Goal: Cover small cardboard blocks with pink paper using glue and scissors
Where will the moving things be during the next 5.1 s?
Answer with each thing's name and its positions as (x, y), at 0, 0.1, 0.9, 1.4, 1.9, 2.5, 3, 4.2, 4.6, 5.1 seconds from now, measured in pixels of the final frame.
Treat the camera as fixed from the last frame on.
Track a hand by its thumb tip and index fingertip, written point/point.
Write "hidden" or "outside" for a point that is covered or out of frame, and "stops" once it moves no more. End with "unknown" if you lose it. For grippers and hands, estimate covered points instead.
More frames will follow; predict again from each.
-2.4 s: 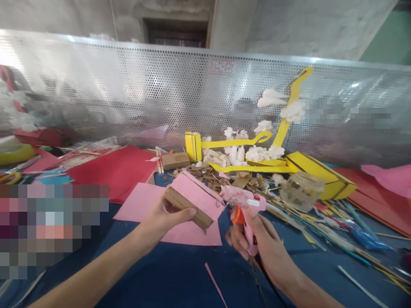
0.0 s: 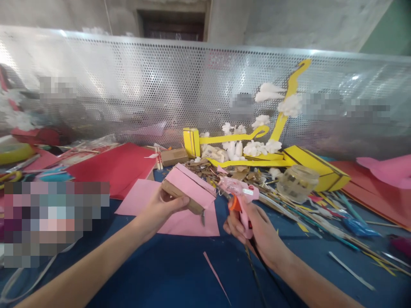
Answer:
cardboard block with pink paper: (188, 188) (187, 187) (187, 186) (190, 192) (191, 197) (190, 202) (189, 202) (184, 192) (179, 188) (176, 186)
pink hot glue gun: (240, 191) (238, 191) (226, 180) (218, 186) (219, 188) (220, 186) (222, 185) (227, 183) (226, 185) (224, 188)
left hand: (192, 197)/(187, 182) (191, 195)/(185, 180) (185, 190)/(182, 181) (183, 190)/(187, 183) (187, 189)/(191, 184) (187, 190)/(192, 191) (187, 191)/(193, 194) (180, 185)/(187, 188) (173, 185)/(183, 183) (170, 183)/(181, 181)
right hand: (242, 193)/(231, 211) (240, 193)/(229, 209) (229, 182)/(225, 201) (223, 185)/(227, 217) (220, 188)/(222, 217) (223, 187)/(228, 218) (224, 185)/(225, 209) (229, 186)/(221, 202) (226, 191)/(216, 203) (224, 194)/(214, 209)

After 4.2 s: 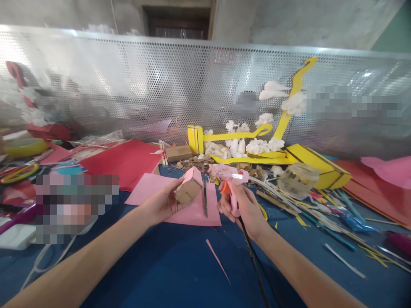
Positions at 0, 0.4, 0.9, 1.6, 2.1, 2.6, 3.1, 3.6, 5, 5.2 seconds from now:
cardboard block with pink paper: (189, 186) (184, 182) stops
left hand: (184, 178)/(191, 182) (178, 178)/(187, 177) (175, 177)/(185, 175) (175, 177)/(184, 176) (177, 177)/(185, 176) (176, 177)/(185, 175) (177, 179)/(187, 177) stops
right hand: (231, 178)/(224, 194) (228, 183)/(219, 195) (226, 186)/(217, 200) (225, 187)/(215, 202) (226, 186)/(216, 200) (226, 188)/(216, 202) (224, 187)/(222, 211) (222, 190)/(223, 217) (222, 187)/(223, 213) (222, 186)/(224, 213)

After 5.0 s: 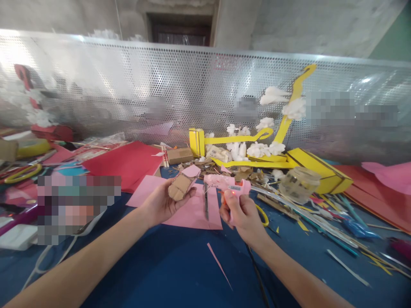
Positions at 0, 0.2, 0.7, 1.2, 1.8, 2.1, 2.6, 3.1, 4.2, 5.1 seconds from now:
left hand: (178, 181)/(189, 181) (178, 181)/(189, 181) (179, 182)/(189, 181) (179, 181)/(189, 181) (179, 182)/(189, 180) (178, 180)/(186, 178) (179, 180)/(186, 177) (179, 179)/(186, 177) (179, 178)/(186, 177) (173, 171)/(184, 173)

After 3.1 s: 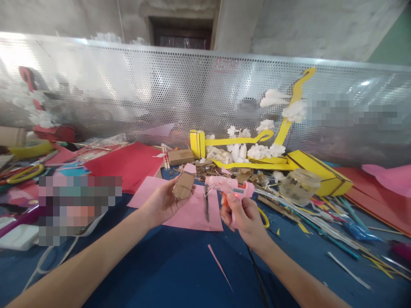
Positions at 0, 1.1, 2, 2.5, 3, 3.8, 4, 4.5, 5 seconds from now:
cardboard block with pink paper: (185, 182) (185, 182) (179, 181) (181, 180) (180, 179) (182, 180) (179, 178) stops
left hand: (180, 181)/(187, 178) (180, 180)/(186, 178) (175, 172)/(185, 174) (178, 176)/(185, 176) (180, 175)/(186, 171) (182, 176)/(190, 174) (181, 176)/(186, 170) stops

